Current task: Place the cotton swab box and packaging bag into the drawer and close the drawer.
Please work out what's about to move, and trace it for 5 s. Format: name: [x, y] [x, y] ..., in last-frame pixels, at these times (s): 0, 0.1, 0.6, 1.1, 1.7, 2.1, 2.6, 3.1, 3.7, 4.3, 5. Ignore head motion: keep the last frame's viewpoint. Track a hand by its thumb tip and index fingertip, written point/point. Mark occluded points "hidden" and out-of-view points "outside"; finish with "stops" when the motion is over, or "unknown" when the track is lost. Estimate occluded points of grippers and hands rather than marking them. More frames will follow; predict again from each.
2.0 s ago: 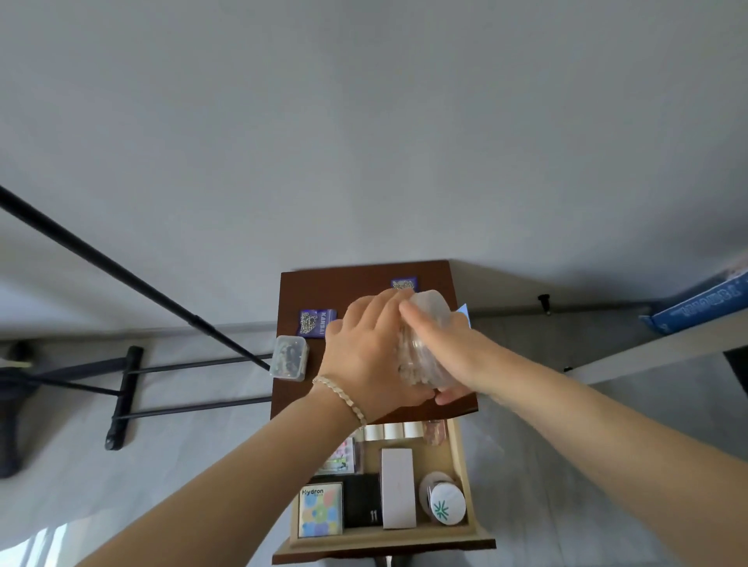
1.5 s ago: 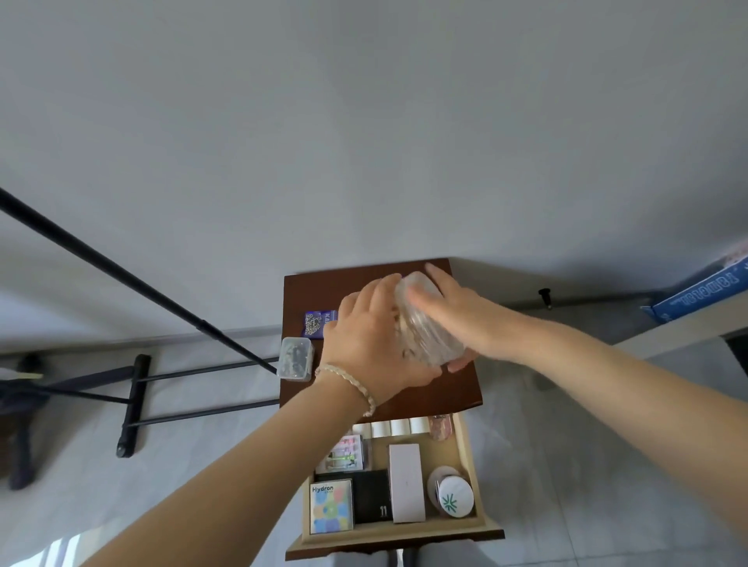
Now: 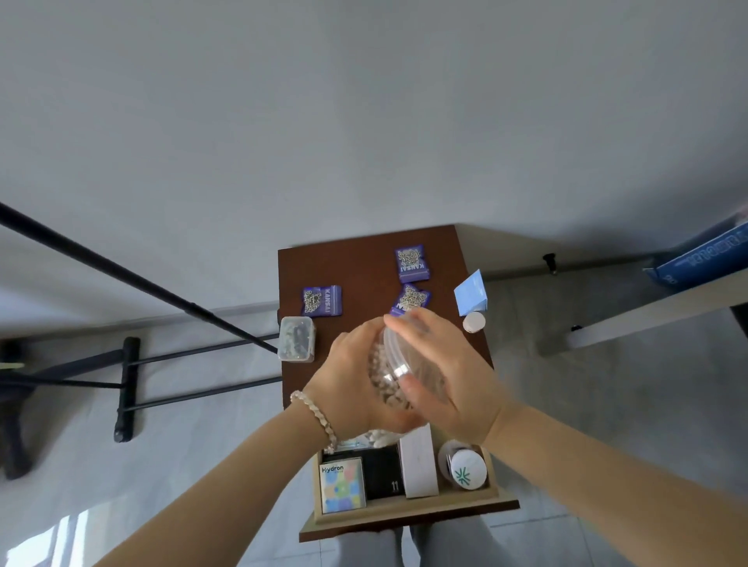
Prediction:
round clear cotton swab container: [401, 369] [396, 361] [368, 335] stops
purple KANSAI zip bag: [321, 300] [321, 300] [321, 300] [333, 299] [342, 281] [347, 278] [422, 371] [414, 407] [423, 421] hidden hidden
purple KANSAI zip bag: [410, 302] [410, 302] [410, 302] [405, 309] [414, 273] [414, 275] [457, 351] [449, 398] [455, 416] [395, 441] [382, 473]
purple KANSAI zip bag: [411, 263] [411, 263] [411, 263] [411, 263] [411, 263] [405, 257] [450, 375] [426, 361] [415, 383] hidden hidden
left hand: [432, 415]/[404, 327] [422, 405]/[397, 327] [338, 336]/[340, 301] [327, 305]/[334, 278] [341, 279]/[336, 280] [353, 269]/[348, 266] [433, 367]/[435, 357] [423, 388]/[409, 375] [438, 402]/[424, 395] [348, 438]/[384, 437] [340, 462]/[349, 440]
right hand: [394, 368]/[382, 311] [383, 371]/[375, 312] [354, 359]/[361, 311] [412, 300]/[384, 295] [401, 267]/[420, 264] [404, 274]/[410, 271] [453, 367]/[457, 362] [442, 378]/[432, 373] [447, 399]/[443, 390] [391, 432]/[398, 419] [378, 462]/[390, 456]

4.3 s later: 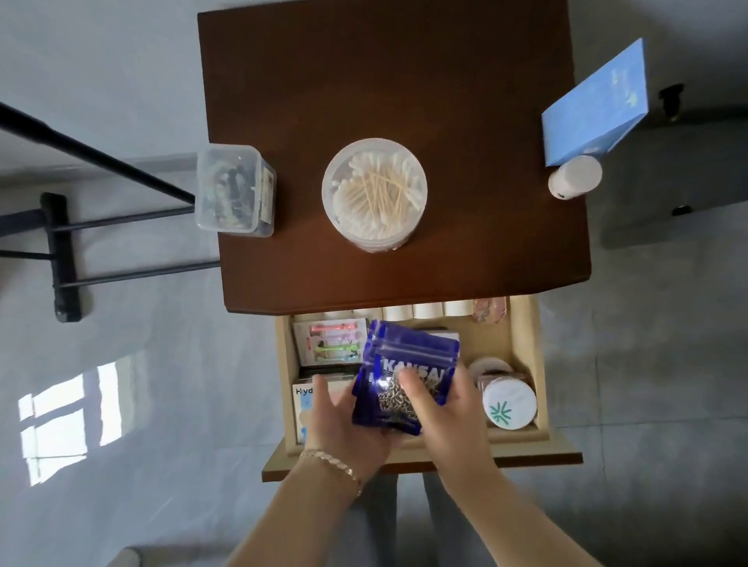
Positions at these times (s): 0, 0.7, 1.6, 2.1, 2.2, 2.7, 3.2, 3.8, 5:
purple KANSAI zip bag: [404, 379] [375, 396] [401, 395] stops
light blue packaging pouch: [596, 108] [596, 108] [596, 108] [583, 112] [581, 108] [529, 264] [418, 363] [497, 351] [462, 339]
small white bottle: [575, 178] [575, 178] [575, 178] [572, 183] [564, 186] [573, 332] [491, 305] stops
left hand: [326, 367]/[385, 365] [317, 388]/[333, 357] [434, 302]/[447, 297] [626, 149]/[588, 20] [634, 144]/[601, 16] [598, 295]/[552, 223] [444, 384]/[411, 335] [487, 355]/[461, 327] [440, 370]/[428, 318]
right hand: [399, 370]/[413, 349] [375, 386]/[391, 376] [517, 283]/[502, 273] [552, 175]/[584, 160] [552, 181]/[572, 170] [551, 330]/[572, 324] [498, 310]/[508, 285] [497, 366]/[509, 334] [478, 391]/[498, 355]

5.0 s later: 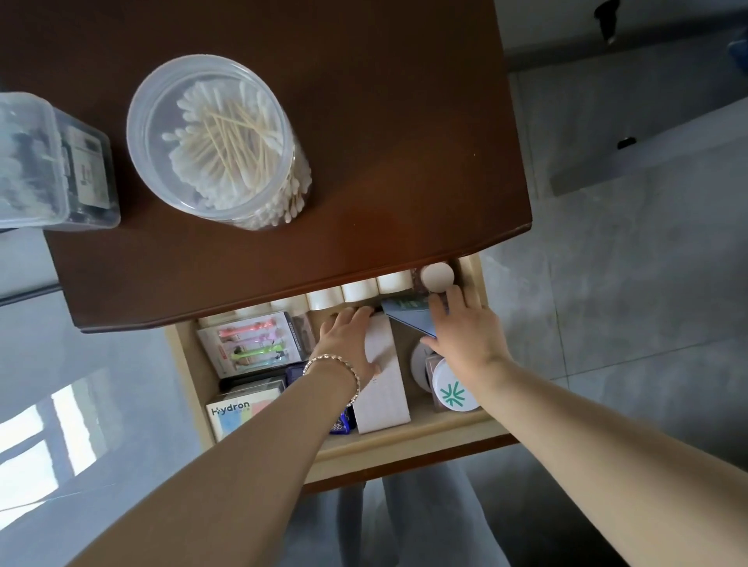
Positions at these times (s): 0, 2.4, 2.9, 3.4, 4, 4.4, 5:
round clear cotton swab container: [219, 143] [219, 143] [219, 143] [226, 161] [194, 79] outside outside
wooden drawer: [345, 372] [329, 259] hidden hidden hidden hidden hidden
small clear rectangular plastic box: [49, 161] [49, 161] [49, 161] [40, 173] [108, 150] outside outside
left hand: [384, 358]/[365, 299] [273, 312]/[266, 290] [122, 333]/[149, 323] outside [51, 133]/outside outside outside
right hand: [431, 374]/[449, 330] [369, 315]/[370, 262] [291, 308]/[279, 290] [135, 199]/[134, 57] [89, 86]/outside outside outside

